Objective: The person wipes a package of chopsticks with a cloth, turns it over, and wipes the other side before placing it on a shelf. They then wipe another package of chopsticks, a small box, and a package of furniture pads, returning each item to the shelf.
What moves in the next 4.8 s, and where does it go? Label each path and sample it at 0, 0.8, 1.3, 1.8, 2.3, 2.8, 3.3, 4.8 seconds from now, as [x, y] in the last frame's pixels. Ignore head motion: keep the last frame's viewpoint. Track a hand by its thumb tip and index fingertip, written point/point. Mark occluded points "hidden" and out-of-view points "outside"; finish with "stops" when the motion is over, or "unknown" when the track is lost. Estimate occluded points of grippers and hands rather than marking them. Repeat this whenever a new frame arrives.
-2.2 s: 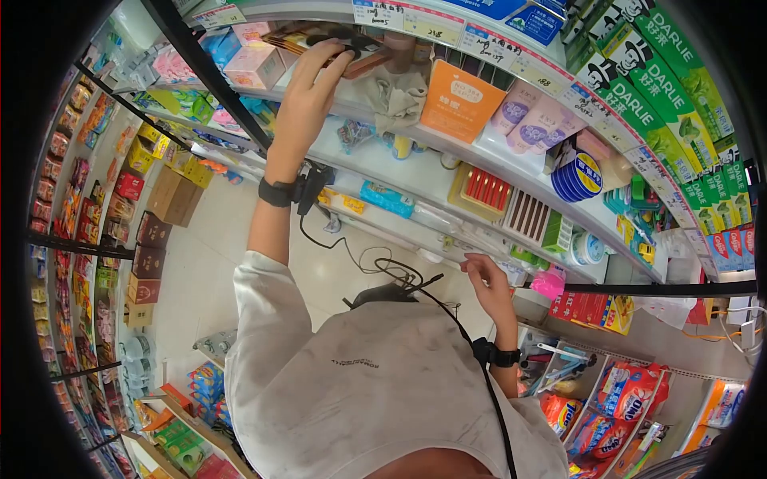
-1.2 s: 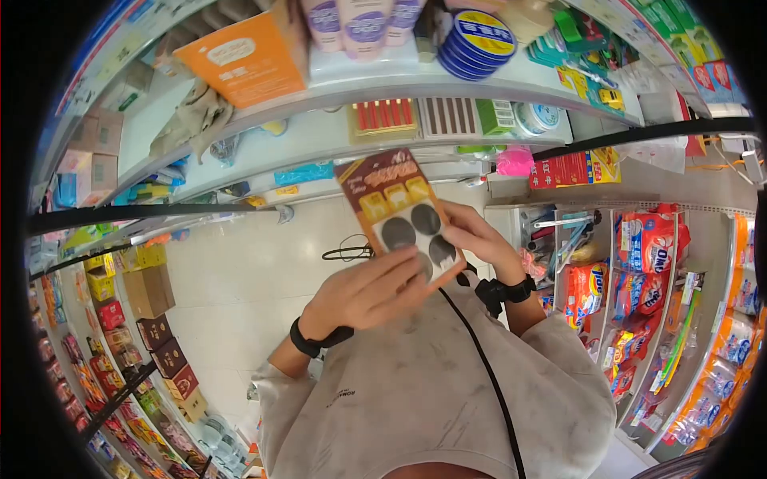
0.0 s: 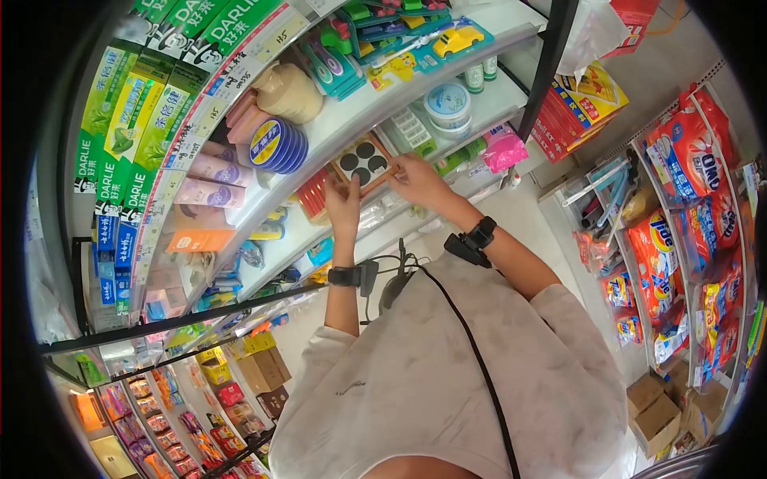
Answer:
left hand: [355, 176]/[343, 173] [371, 189]/[352, 174] [367, 193]/[342, 176] [348, 180]/[335, 163] [352, 198]/[332, 174] [361, 211]/[342, 187] [369, 210]/[346, 190] [218, 297]/[205, 298]
right hand: [389, 179]/[391, 164] [391, 186]/[385, 173] [391, 175]/[388, 157] [366, 142]/[363, 133] [375, 178]/[370, 145] [383, 187]/[377, 153] [381, 186]/[381, 155] [311, 270]/[303, 266]

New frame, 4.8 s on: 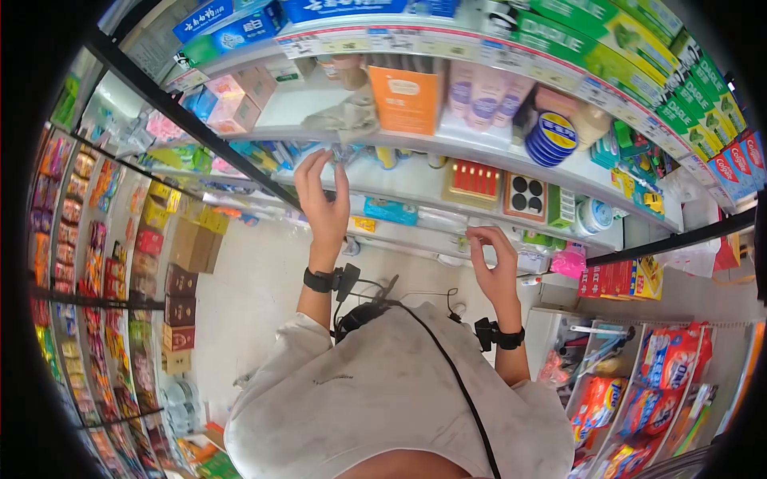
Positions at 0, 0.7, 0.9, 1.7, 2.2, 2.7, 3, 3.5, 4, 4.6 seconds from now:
pale gray cloth: [344, 117] [344, 117] [344, 117] [338, 113] [278, 199] [366, 231] [416, 258] [453, 261] [446, 262] [451, 267]
left hand: [340, 167]/[330, 153] [311, 145]/[308, 126] [302, 149]/[302, 138] [189, 214]/[189, 208] [272, 221]/[275, 184] [303, 183]/[312, 160] [330, 78]/[329, 61] [346, 68]/[334, 44] [354, 77]/[341, 47] [356, 78]/[344, 50]
right hand: [474, 241]/[473, 231] [328, 174]/[342, 125] [316, 160]/[331, 109] [323, 144]/[345, 125] [289, 217]/[287, 185] [364, 234]/[379, 199] [410, 263]/[429, 227] [448, 264]/[468, 234] [445, 261]/[465, 234] [449, 266]/[467, 246]

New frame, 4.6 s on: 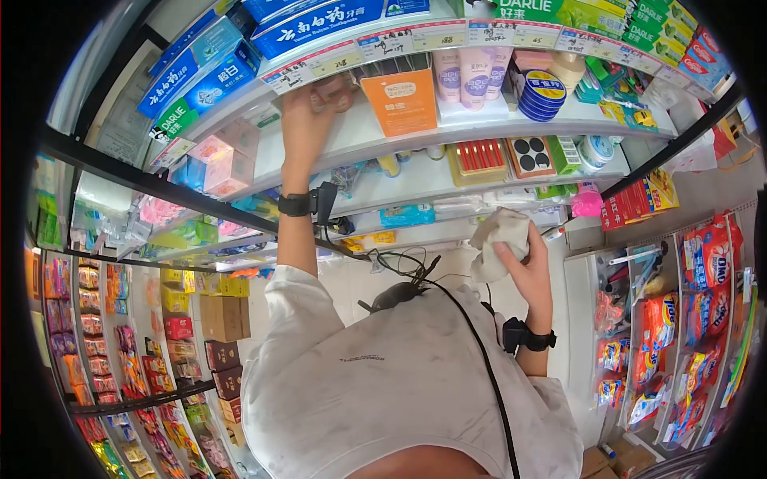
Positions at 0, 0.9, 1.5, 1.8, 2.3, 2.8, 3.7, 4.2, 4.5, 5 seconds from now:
pale gray cloth: [500, 242] [510, 253] [513, 263] [526, 272] [531, 274] [530, 276] [533, 281] [529, 279] [534, 279] [536, 275]
pack of yellow items: [391, 164] [391, 164] [422, 150] [436, 144] [444, 153] [441, 155] [438, 160] [446, 162] stops
left hand: [342, 97]/[320, 74] [385, 181]/[386, 172] [433, 157]/[427, 139] [445, 139]/[430, 126] [445, 135]/[432, 130] [443, 136]/[430, 128] [417, 131]/[407, 126] [411, 125]/[402, 126] [423, 132]/[412, 132] [414, 130]/[405, 128]
right hand: [497, 242]/[505, 218] [507, 255]/[519, 229] [503, 266]/[518, 238] [512, 272]/[529, 245] [519, 273]/[533, 245] [517, 275]/[532, 247] [520, 280]/[534, 255] [517, 278]/[530, 252] [521, 278]/[535, 252] [522, 275]/[536, 251]

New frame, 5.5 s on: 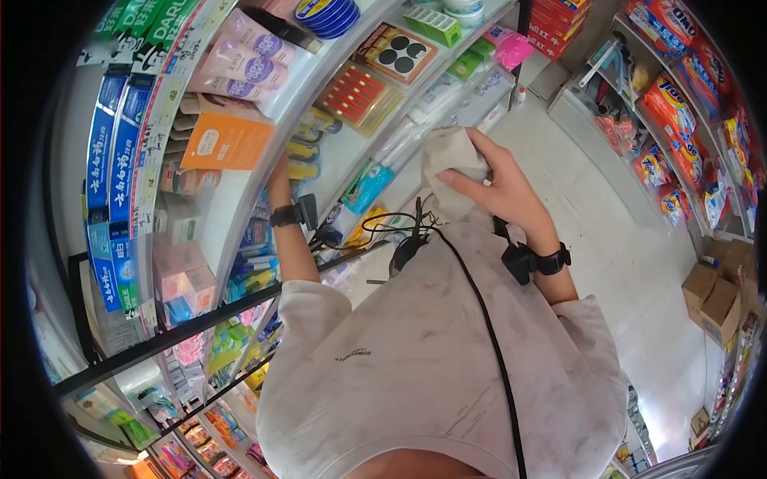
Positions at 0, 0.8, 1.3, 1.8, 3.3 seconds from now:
small blue plastic packet: hidden hidden hidden [279, 179] [297, 149]
left hand: [282, 137]/[280, 140] [281, 149]/[273, 145] [284, 158]/[266, 155] [288, 174]/[271, 166] [303, 139]/[284, 135]

